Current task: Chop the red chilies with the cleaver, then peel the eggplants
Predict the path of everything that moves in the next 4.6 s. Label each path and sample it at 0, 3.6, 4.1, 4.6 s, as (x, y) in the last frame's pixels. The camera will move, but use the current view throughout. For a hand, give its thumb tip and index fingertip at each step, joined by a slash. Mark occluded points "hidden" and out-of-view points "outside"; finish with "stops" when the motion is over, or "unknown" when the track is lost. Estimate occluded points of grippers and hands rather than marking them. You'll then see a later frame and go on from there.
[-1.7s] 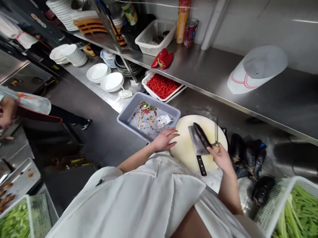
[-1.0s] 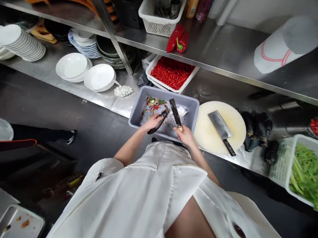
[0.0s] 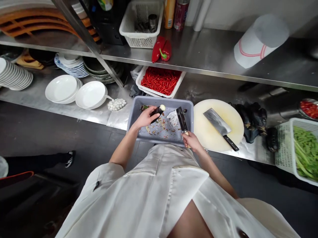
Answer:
wooden-handled peeling knife: (182, 122) (176, 108) (169, 109) (158, 122)
right hand: (179, 134)/(184, 137) (175, 116)/(178, 118) (169, 121)/(173, 123) (171, 126)/(168, 124)

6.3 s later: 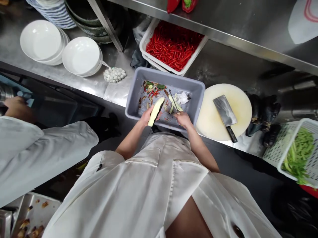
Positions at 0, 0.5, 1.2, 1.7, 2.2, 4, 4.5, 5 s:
eggplant: (156, 111) (163, 111) (175, 111) (170, 110) (167, 104) (168, 100) (169, 104) (170, 107)
wooden-handled peeling knife: (174, 104) (168, 118) (179, 92) (178, 94) (165, 111) (180, 90) (169, 105) (177, 91)
right hand: (172, 113)/(174, 115) (182, 121)/(179, 119) (179, 107)/(181, 109) (183, 106)/(183, 108) (178, 113)/(176, 112) (176, 102)/(179, 107) (178, 112)/(178, 112) (172, 102)/(175, 108)

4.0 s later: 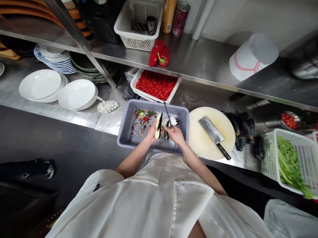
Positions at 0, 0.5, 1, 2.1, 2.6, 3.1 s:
eggplant: (158, 126) (160, 129) (161, 132) hidden (154, 130) (159, 137)
wooden-handled peeling knife: (168, 116) (160, 130) (165, 117) (173, 119) (166, 124) (163, 125)
right hand: (166, 127)/(170, 131) (170, 136)/(169, 135) (163, 128)/(166, 132) (168, 128)/(171, 133) (163, 134)/(167, 137) (169, 135)/(170, 134)

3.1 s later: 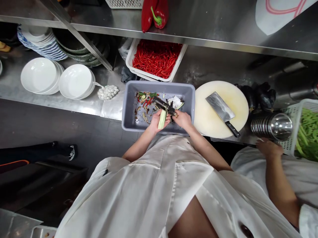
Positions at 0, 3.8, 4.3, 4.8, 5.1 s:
wooden-handled peeling knife: (166, 107) (193, 112) (179, 117) (195, 107) (188, 102)
right hand: (173, 117)/(174, 116) (207, 121)/(207, 120) (190, 126)/(190, 125) (198, 119)/(198, 124) (193, 114)/(194, 118)

